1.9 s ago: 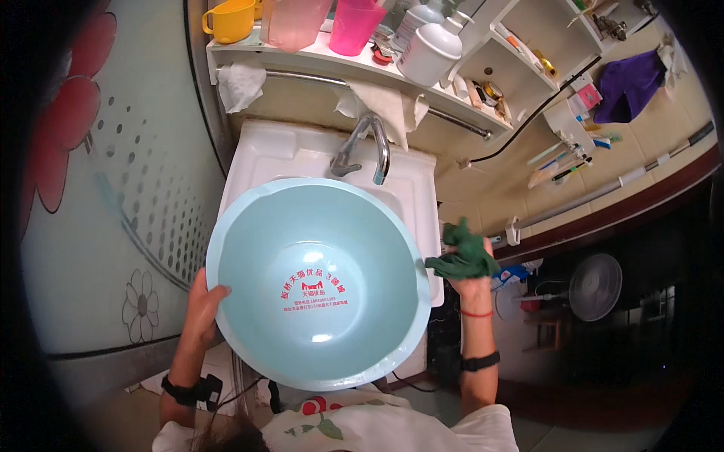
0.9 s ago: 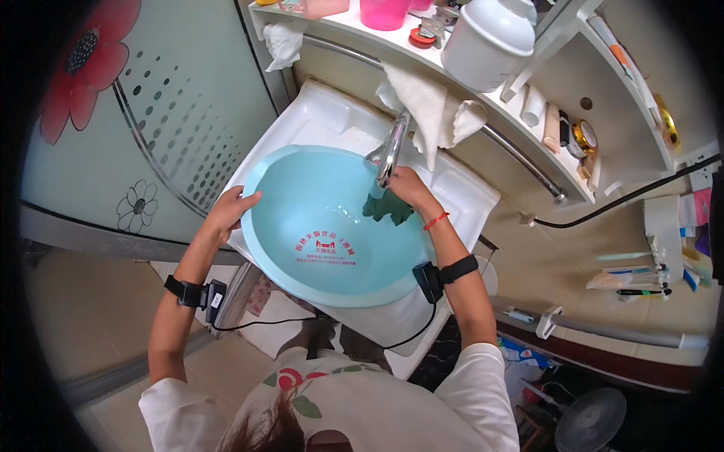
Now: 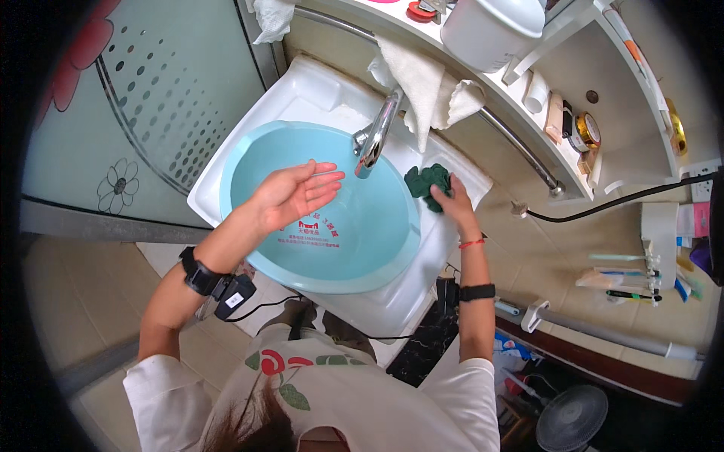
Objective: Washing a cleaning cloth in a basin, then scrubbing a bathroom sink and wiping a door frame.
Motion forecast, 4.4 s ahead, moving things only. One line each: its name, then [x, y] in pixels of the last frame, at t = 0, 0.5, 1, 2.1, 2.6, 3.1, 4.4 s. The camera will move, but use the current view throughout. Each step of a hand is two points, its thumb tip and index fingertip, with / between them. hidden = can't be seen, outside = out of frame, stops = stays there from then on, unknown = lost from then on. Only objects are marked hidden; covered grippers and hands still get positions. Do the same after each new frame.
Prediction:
green cleaning cloth: [429, 184] [432, 189] [432, 189] [345, 203] [368, 249] [324, 179] [248, 172]
left hand: [310, 155]/[329, 164] [328, 126]/[365, 141] [315, 157]/[305, 136] [244, 182]/[238, 150] [250, 206]/[243, 175] [263, 220]/[251, 185] [281, 221]/[253, 195]
right hand: [436, 177]/[439, 171] [362, 143]/[353, 143] [367, 191]/[374, 180] [333, 198]/[322, 181] [373, 263]/[359, 251] [330, 178]/[321, 175] [263, 202]/[247, 183]

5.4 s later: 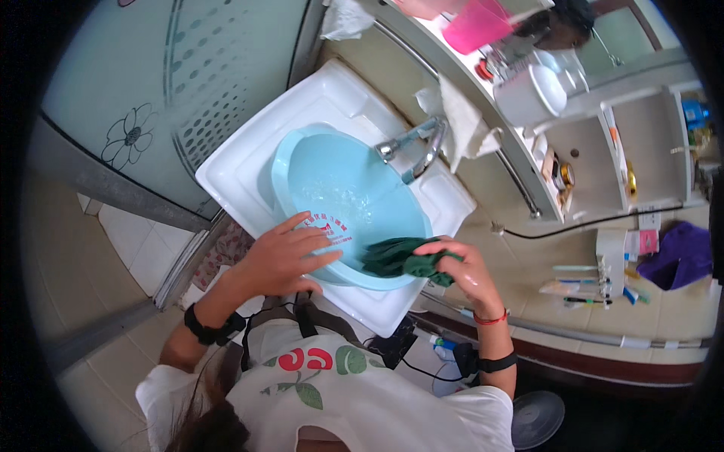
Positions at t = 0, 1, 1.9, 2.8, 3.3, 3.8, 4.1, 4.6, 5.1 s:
light blue plastic basin: [350, 207] [401, 253] [429, 300] [415, 323] [360, 290] [242, 305] [242, 279] [293, 234] [322, 224]
green cleaning cloth: [408, 259] [512, 263] [513, 226] [426, 299] [460, 189] [427, 230] [365, 200] [393, 198] [378, 183]
left hand: [315, 273]/[328, 248] [367, 178]/[366, 179] [355, 295]/[354, 290] [337, 338]/[326, 329] [246, 382]/[244, 363] [205, 402]/[200, 383] [214, 370]/[212, 356] [242, 307]/[241, 294] [252, 264]/[257, 257]
right hand: [435, 263]/[416, 255] [529, 282]/[534, 252] [501, 236]/[516, 218] [474, 279]/[480, 265] [484, 190]/[474, 174] [437, 213]/[423, 208] [377, 179]/[365, 176] [388, 192]/[382, 177] [319, 172]/[315, 154]

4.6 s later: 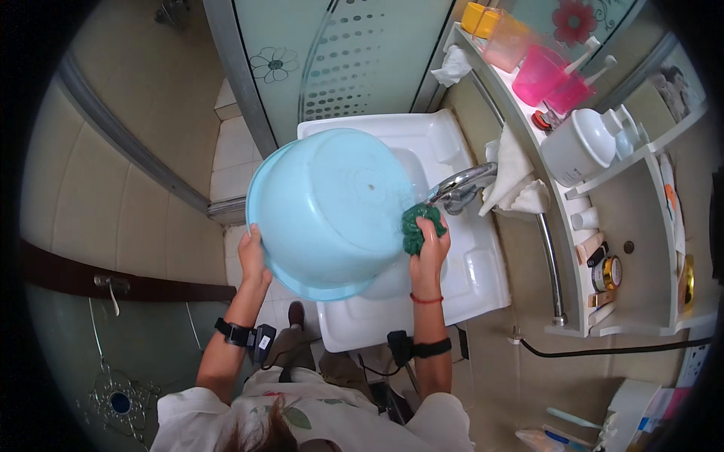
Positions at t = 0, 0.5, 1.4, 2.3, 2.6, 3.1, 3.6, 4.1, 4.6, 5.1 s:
light blue plastic basin: [330, 212] [358, 226] [351, 226] [358, 224] [357, 224] [356, 225] [358, 226] [360, 230] [359, 221] [358, 227]
green cleaning cloth: [421, 226] [416, 206] [386, 164] [411, 174] [365, 203] [416, 196] [385, 206] [382, 252] [361, 174] [381, 222]
left hand: [250, 222]/[259, 219] [286, 210]/[294, 211] [292, 203]/[300, 206] [299, 201]/[308, 204] [296, 202]/[304, 205] [295, 202]/[305, 203] [295, 202]/[305, 202] [291, 202]/[301, 202] [286, 211]/[306, 215] [289, 220]/[311, 224]
right hand: [418, 215]/[422, 202] [374, 168]/[380, 154] [371, 143]/[382, 140] [400, 152]/[411, 150] [324, 226]/[334, 203] [404, 161]/[413, 162] [369, 186]/[378, 177] [356, 239]/[367, 223] [296, 180]/[304, 172] [369, 270]/[378, 250]

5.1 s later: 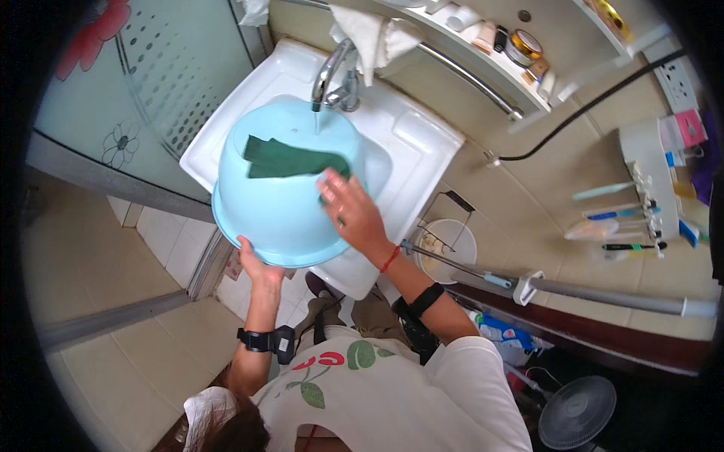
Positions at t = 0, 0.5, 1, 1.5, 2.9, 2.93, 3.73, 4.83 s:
light blue plastic basin: [290, 183] [285, 186] [288, 185] [278, 196] [237, 194] [234, 195] [252, 183] [170, 244]
green cleaning cloth: [296, 160] [357, 201] [356, 203] [362, 173] [264, 195] [247, 209] [181, 194] [336, 176]
left hand: [236, 231]/[254, 217] [235, 238]/[250, 221] [244, 240]/[260, 223] [232, 257]/[245, 240] [232, 222]/[212, 212] [232, 225]/[210, 214] [261, 244]/[233, 234] [159, 339]/[144, 326]
right hand: [323, 205]/[314, 184] [362, 186]/[358, 186] [335, 197]/[346, 173] [362, 159]/[352, 160] [279, 227]/[252, 191] [267, 232]/[237, 202] [208, 234]/[178, 221] [317, 114]/[300, 119]

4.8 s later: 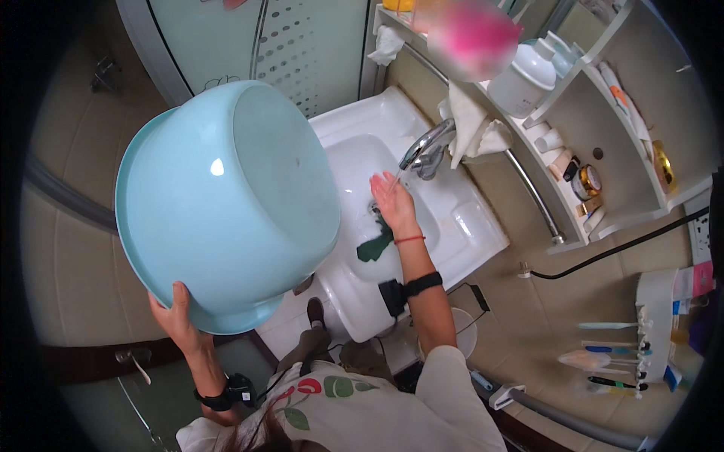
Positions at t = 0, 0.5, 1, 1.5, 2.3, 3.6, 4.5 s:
light blue plastic basin: [228, 207] [268, 184] [219, 206] [275, 252] [478, 389] [485, 311] [493, 301]
left hand: [173, 274]/[162, 255] [203, 236]/[190, 219] [144, 308]/[132, 283] [153, 352]/[120, 305] [464, 388]/[486, 365] [412, 303]/[416, 297] [346, 259]/[343, 246]
right hand: [398, 167]/[381, 163] [343, 180]/[335, 151] [354, 224]/[316, 229] [431, 344]/[441, 324] [553, 377]/[564, 361] [507, 318]/[520, 312] [393, 238]/[398, 222]

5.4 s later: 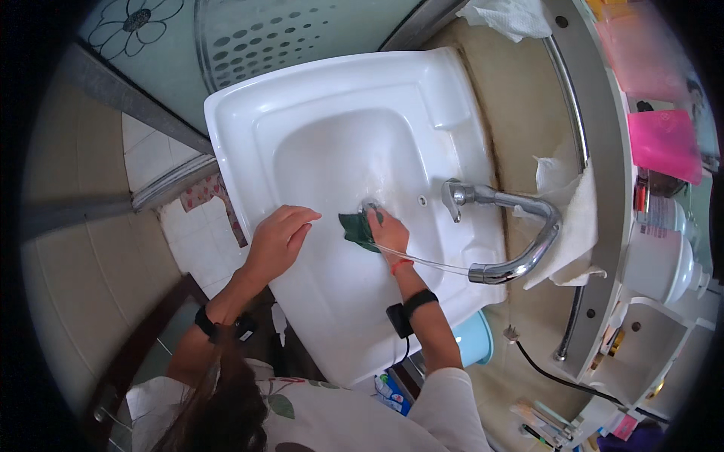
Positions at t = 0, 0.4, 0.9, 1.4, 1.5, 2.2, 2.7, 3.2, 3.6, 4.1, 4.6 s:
green cleaning cloth: [360, 229] [362, 231] [359, 257] [414, 264] [393, 283] [439, 280] [427, 300] [389, 315] [471, 231] [479, 237] [436, 274]
left hand: [303, 220]/[312, 210] [303, 221]/[311, 214] [338, 262]/[364, 235] [337, 252]/[346, 235] [319, 254]/[330, 237] [292, 212]/[292, 208] [289, 206]/[289, 202] [289, 205]/[287, 203] stops
right hand: [365, 215]/[369, 215] [353, 239]/[360, 233] [350, 283]/[351, 259] [409, 284]/[410, 274] [402, 296]/[405, 286] [450, 293]/[454, 282] [434, 307]/[438, 298] [397, 317]/[402, 308] [475, 249]/[476, 241] [488, 254]/[494, 241] [439, 277]/[441, 272]

